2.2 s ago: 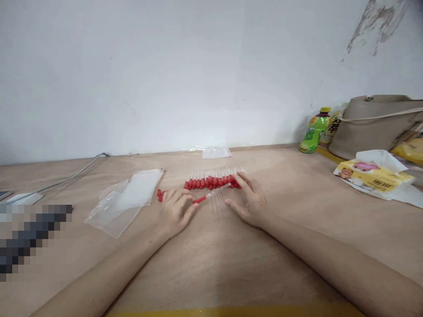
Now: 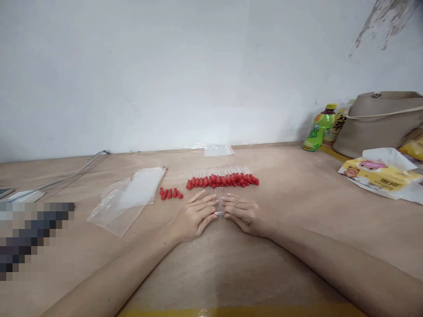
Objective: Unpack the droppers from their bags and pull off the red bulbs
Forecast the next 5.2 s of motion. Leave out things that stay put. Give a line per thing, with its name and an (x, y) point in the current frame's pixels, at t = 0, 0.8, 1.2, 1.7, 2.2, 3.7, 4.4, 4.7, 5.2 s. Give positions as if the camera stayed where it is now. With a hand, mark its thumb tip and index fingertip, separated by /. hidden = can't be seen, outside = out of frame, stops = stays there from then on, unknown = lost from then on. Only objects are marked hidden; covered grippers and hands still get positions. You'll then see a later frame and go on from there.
clear dropper tube: (223, 213) (230, 195) (228, 200) (226, 202) hidden hidden hidden hidden hidden
red rubber bulb: (212, 214) (174, 193) (160, 185) (157, 187) hidden (159, 193) stops
clear dropper tube: hidden hidden hidden hidden (189, 175) (225, 208) (225, 211) stops
red rubber bulb: hidden hidden hidden (188, 186) (187, 185) (216, 209) (217, 212) (203, 203) (182, 189)
left hand: (214, 216)/(220, 213) (179, 187)/(185, 181) (164, 185)/(165, 179) (160, 180)/(162, 185) (191, 188)/(185, 186) (220, 212)/(223, 206) (219, 213)/(222, 212) stops
right hand: (229, 217)/(221, 215) (238, 199)/(231, 193) (234, 199)/(229, 199) (224, 211)/(225, 200) (226, 206)/(227, 195) (226, 212)/(220, 208) (228, 214)/(223, 215) (230, 216)/(223, 213) (233, 216)/(225, 213)

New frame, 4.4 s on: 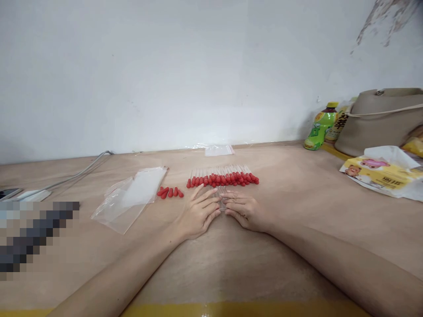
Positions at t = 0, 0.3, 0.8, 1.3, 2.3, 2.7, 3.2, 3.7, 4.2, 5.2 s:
clear dropper tube: (225, 210) (225, 210) (227, 211) (233, 191) (227, 202) hidden hidden hidden hidden hidden
red rubber bulb: (217, 210) (203, 202) (182, 188) (164, 177) hidden hidden hidden hidden hidden hidden
clear dropper tube: hidden hidden hidden hidden hidden hidden hidden (215, 182) (225, 205) (224, 212)
red rubber bulb: hidden hidden hidden hidden hidden hidden hidden (205, 194) (211, 205) (214, 213)
left hand: (219, 211)/(222, 211) (218, 212)/(222, 212) (216, 212)/(221, 212) (165, 179)/(170, 176) (198, 188)/(196, 183) (206, 185)/(205, 178) (205, 181)/(208, 180) (196, 200)/(205, 196) (207, 214)/(213, 206) (215, 214)/(218, 212)
right hand: (228, 213)/(223, 213) (229, 214)/(223, 211) (233, 215)/(225, 211) (239, 195)/(232, 189) (225, 210)/(227, 200) (227, 224)/(224, 198) (220, 221)/(221, 198) (231, 200)/(236, 173) (230, 206)/(228, 206) (226, 215)/(222, 217)

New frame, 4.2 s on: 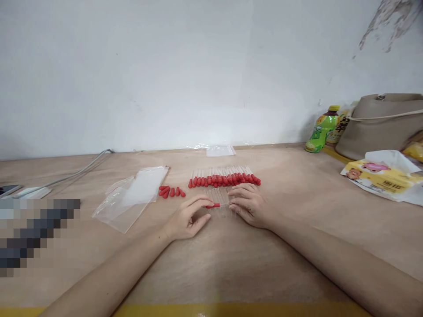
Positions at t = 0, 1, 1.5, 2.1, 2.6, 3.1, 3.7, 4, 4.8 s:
clear dropper tube: (227, 205) (225, 212) (234, 199) (233, 195) (228, 200) hidden hidden hidden hidden
red rubber bulb: (213, 205) (216, 213) (191, 195) (166, 178) (169, 187) hidden hidden hidden hidden
left hand: (208, 214)/(215, 206) (217, 215)/(220, 213) (203, 208)/(206, 206) (167, 180)/(166, 173) (177, 188)/(172, 188) (188, 191)/(187, 189) (201, 184)/(201, 179) (200, 184)/(203, 180) (196, 195)/(201, 189)
right hand: (232, 207)/(229, 206) (228, 216)/(224, 217) (239, 203)/(233, 202) (238, 195)/(234, 196) (228, 196)/(227, 193) (250, 234)/(230, 196) (233, 228)/(224, 199) (224, 223)/(220, 200) (228, 204)/(234, 176)

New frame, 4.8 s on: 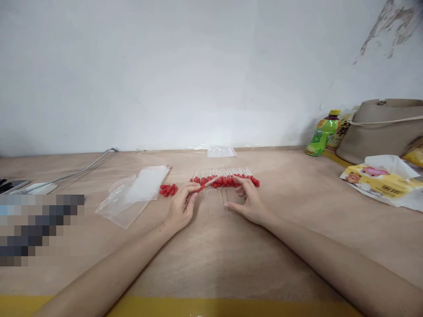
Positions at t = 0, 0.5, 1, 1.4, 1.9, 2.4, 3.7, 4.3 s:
clear dropper tube: (211, 181) (224, 206) (223, 211) (225, 213) (229, 192) (224, 199) hidden hidden
red rubber bulb: (200, 189) (211, 207) (214, 212) (195, 196) (174, 179) (155, 179) (159, 188) (159, 188)
left hand: (196, 194)/(201, 188) (208, 214)/(215, 206) (216, 213)/(221, 208) (211, 214)/(217, 213) (174, 183)/(179, 174) (162, 179)/(157, 176) (198, 180)/(196, 180) (198, 198)/(201, 194)
right hand: (227, 204)/(234, 177) (226, 209)/(224, 208) (224, 214)/(217, 212) (228, 216)/(220, 215) (235, 196)/(228, 190) (227, 198)/(222, 198) (231, 187)/(230, 191) (230, 192)/(235, 175)

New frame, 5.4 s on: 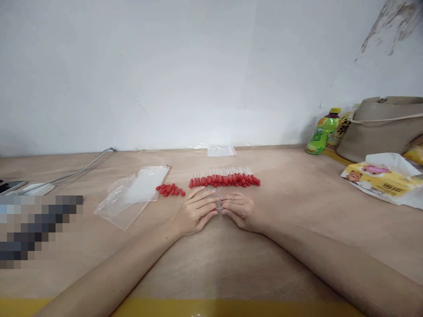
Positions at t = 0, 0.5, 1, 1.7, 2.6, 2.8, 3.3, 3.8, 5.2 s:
clear dropper tube: (223, 210) (223, 212) (224, 211) (224, 212) (230, 196) (228, 199) hidden hidden hidden
red rubber bulb: (214, 210) (214, 212) (212, 211) (212, 212) (165, 179) (160, 184) hidden hidden hidden
left hand: (215, 212)/(220, 209) (215, 215)/(219, 214) (214, 215)/(218, 211) (215, 215)/(219, 212) (168, 181)/(166, 178) (169, 183)/(166, 183) (217, 224)/(210, 194) (205, 215)/(210, 196) (195, 196)/(194, 199)
right hand: (225, 213)/(220, 213) (227, 216)/(222, 215) (228, 214)/(222, 210) (228, 215)/(222, 215) (236, 198)/(232, 200) (232, 201)/(229, 201) (227, 205)/(233, 208) (220, 207)/(222, 208) (227, 198)/(220, 192)

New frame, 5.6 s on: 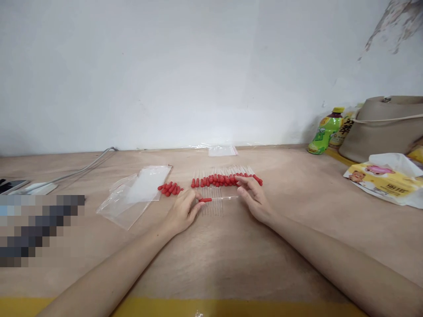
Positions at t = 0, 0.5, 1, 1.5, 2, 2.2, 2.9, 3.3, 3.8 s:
clear dropper tube: (224, 199) (225, 206) (224, 210) (224, 214) (228, 194) (228, 192) (222, 202) hidden hidden
red rubber bulb: (205, 200) (215, 207) (215, 211) (197, 196) (181, 184) (175, 179) hidden hidden hidden
clear dropper with red bulb: hidden hidden hidden (194, 180) (194, 180) (194, 180) (191, 178) (191, 178) (220, 197)
left hand: (202, 202)/(201, 202) (217, 210)/(221, 201) (216, 212)/(221, 209) (215, 216)/(220, 213) (182, 185)/(186, 183) (177, 182)/(180, 177) (190, 182)/(184, 183) (193, 178)/(186, 184) (211, 201)/(209, 202)
right hand: (239, 189)/(234, 178) (225, 208)/(222, 206) (228, 213)/(223, 213) (230, 216)/(224, 215) (235, 196)/(231, 195) (235, 195)/(229, 192) (226, 197)/(221, 194) (228, 196)/(221, 192) (230, 207)/(230, 180)

